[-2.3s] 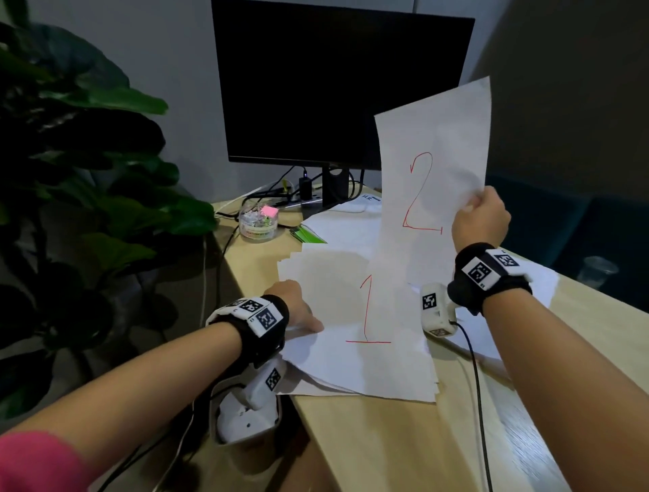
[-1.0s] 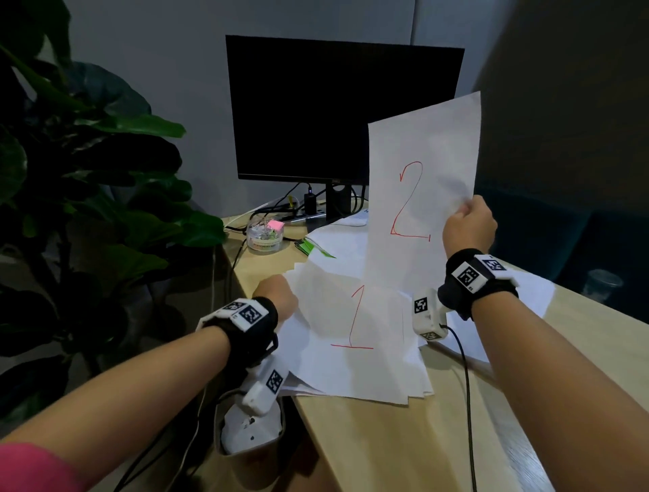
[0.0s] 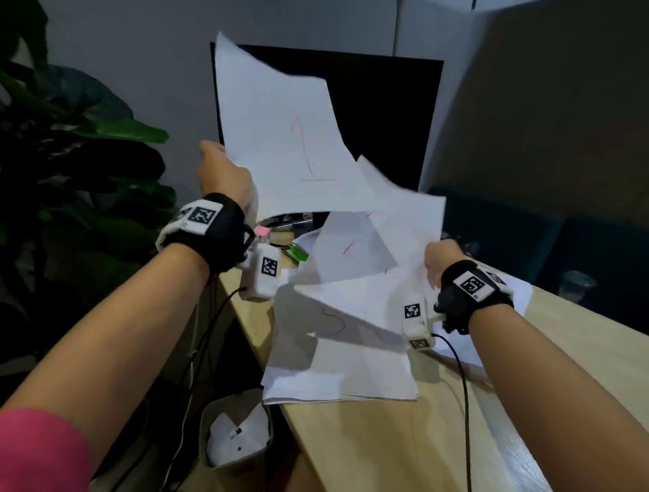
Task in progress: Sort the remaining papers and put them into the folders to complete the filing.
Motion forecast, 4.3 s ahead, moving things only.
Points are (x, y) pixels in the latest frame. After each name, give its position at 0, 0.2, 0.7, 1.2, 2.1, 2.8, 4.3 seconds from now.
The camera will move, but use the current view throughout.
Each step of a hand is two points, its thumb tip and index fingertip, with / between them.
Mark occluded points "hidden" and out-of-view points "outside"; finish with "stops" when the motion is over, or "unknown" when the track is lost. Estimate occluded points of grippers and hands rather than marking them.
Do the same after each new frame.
white sheet with a red 2: (380, 254) (352, 326) hidden hidden hidden hidden hidden
white sheet with a red 1: (289, 147) (324, 219) (334, 317) (319, 326) (317, 214) (307, 216) (598, 363)
stack of numbered white sheets: (340, 345) (340, 345) (340, 345) (340, 345) (309, 209) (302, 213) (598, 367)
left hand: (226, 171)/(225, 151) (262, 231)/(257, 216) (266, 316)/(266, 307) (274, 338)/(248, 337) (277, 248)/(250, 222) (271, 244)/(245, 224) (415, 307)/(400, 293)
right hand: (429, 252)/(428, 249) (404, 290)/(403, 285) (389, 297)/(386, 290) (368, 299)/(375, 298) (356, 226)/(374, 207) (343, 237)/(354, 217) outside

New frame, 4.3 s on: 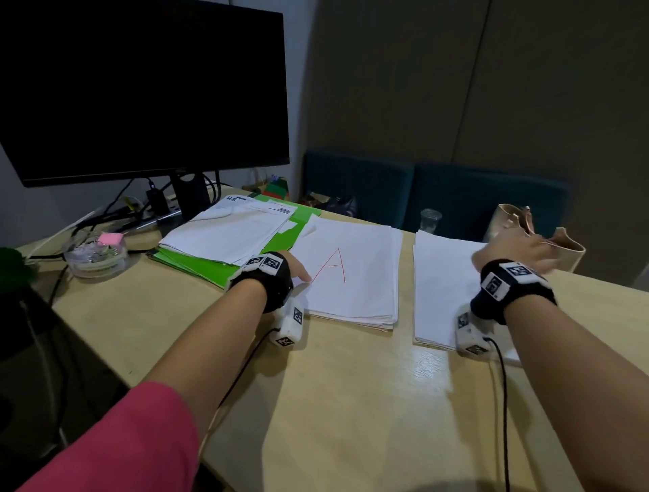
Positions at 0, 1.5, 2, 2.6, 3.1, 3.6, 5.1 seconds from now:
stack of printed forms marked H.R.: (228, 229) (228, 229) (165, 152) (111, 120) (109, 144) (190, 115) (272, 103)
green folder labeled DOCUMENT: (218, 254) (218, 254) (218, 254) (218, 254) (218, 254) (218, 254) (199, 256)
right hand: (491, 258)/(520, 244) (251, 223)/(263, 230) (268, 227)/(266, 232) (284, 212)/(277, 204) (251, 216)/(262, 202) (290, 166)/(293, 158) (338, 130)/(339, 124)

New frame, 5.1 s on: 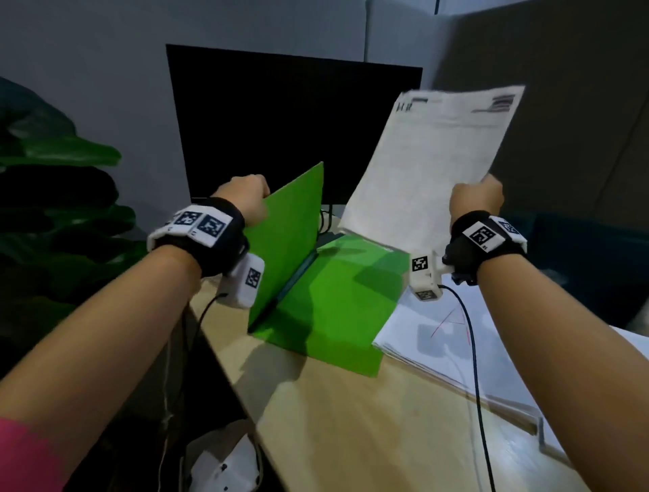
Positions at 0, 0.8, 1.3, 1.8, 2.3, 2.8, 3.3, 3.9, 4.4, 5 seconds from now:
stack of printed forms marked H.R.: (431, 170) (318, 314) (315, 311) (302, 311) stops
green folder labeled DOCUMENT: (314, 289) (264, 321) (254, 325) (267, 330) (260, 351) (262, 365) stops
small green binder clip: hidden hidden hidden hidden hidden hidden hidden (282, 244) (285, 244) (302, 278)
left hand: (258, 206)/(266, 192) (200, 295)/(177, 274) (290, 278)/(284, 275) (255, 259)/(261, 255) (263, 287)/(264, 266) (223, 247)/(227, 245) (230, 244)/(232, 245) (281, 234)/(280, 243) (284, 238)/(282, 240) (284, 300)/(276, 290)
right hand: (472, 187)/(472, 179) (362, 292)/(372, 301) (365, 290)/(371, 294) (296, 255)/(295, 249) (276, 294)/(282, 275) (275, 306)/(278, 284) (276, 305)/(279, 283) (290, 240)/(283, 245) (285, 235)/(284, 241) (307, 273)/(308, 278)

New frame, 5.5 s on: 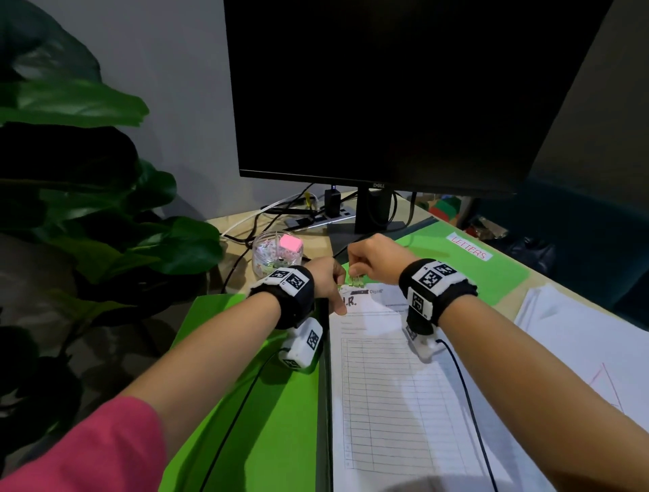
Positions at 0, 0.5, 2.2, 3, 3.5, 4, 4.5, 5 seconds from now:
green folder labeled DOCUMENT: (314, 396) (314, 396) (409, 433) (398, 376) (398, 376) (398, 376) (479, 409) outside
stack of white sheets with a red A: (593, 365) (593, 365) (593, 365) (633, 403) (629, 327) (616, 251) (635, 223) outside
left hand: (341, 314)/(335, 287) (340, 313)/(332, 286) (517, 290)/(484, 285) (566, 377)/(508, 353) (536, 320)/(526, 305) (523, 307)/(488, 281) (417, 372)/(351, 295) (578, 402)/(514, 325)
right hand: (349, 268)/(356, 268) (348, 273)/(353, 272) (497, 337)/(499, 367) outside outside (640, 297)/(647, 282) outside outside

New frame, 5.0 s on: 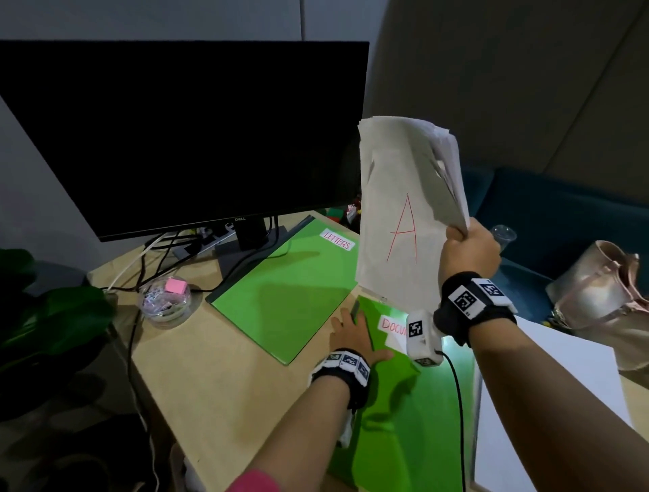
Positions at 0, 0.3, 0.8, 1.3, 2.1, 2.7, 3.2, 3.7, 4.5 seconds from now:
green folder labeled DOCUMENT: (411, 401) (436, 350) stops
stack of white sheets with a red A: (409, 218) (399, 219) (413, 215) (397, 225) (296, 354) (308, 374) stops
green folder labeled LETTERS: (289, 287) (286, 280) (281, 288) (267, 393) (172, 386) (178, 365) (161, 350) (157, 342) (161, 347)
left hand: (390, 355)/(357, 308) (306, 323)/(293, 308) (310, 314)/(310, 316) (231, 336)/(238, 298) (137, 361)/(140, 278) (139, 295)/(142, 307) (166, 311)/(164, 304) (177, 301)/(163, 300) (161, 296)/(160, 293)
right hand: (461, 233)/(454, 226) (447, 235)/(440, 228) (461, 232)/(455, 232) (451, 240)/(447, 238) (322, 344)/(333, 351) (199, 273)/(230, 228) (182, 267)/(191, 237) (169, 265)/(181, 238) (168, 265)/(180, 239)

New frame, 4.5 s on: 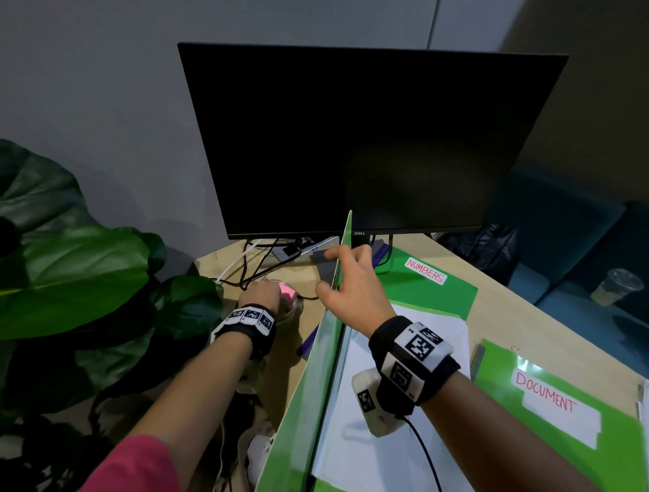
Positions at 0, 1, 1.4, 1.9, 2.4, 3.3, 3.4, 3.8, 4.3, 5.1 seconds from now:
green folder labeled LETTERS: (319, 375) (292, 376) (321, 347) (291, 335) (285, 329) stops
small pale purple binder clip: hidden (322, 256) (405, 349) (407, 344) (402, 301) (385, 301) stops
left hand: (276, 301)/(272, 296) (326, 252)/(316, 255) (369, 298)/(367, 295) (376, 318)/(376, 288) (373, 322)/(373, 299) (374, 319)/(369, 300) (374, 320)/(369, 297) (391, 397)/(379, 373) (388, 410)/(384, 381) (391, 433)/(378, 400)
right hand: (316, 282)/(326, 254) (314, 259)/(320, 248) (402, 342)/(408, 349) (411, 350)/(409, 352) (402, 307)/(410, 301) (385, 296)/(388, 292) stops

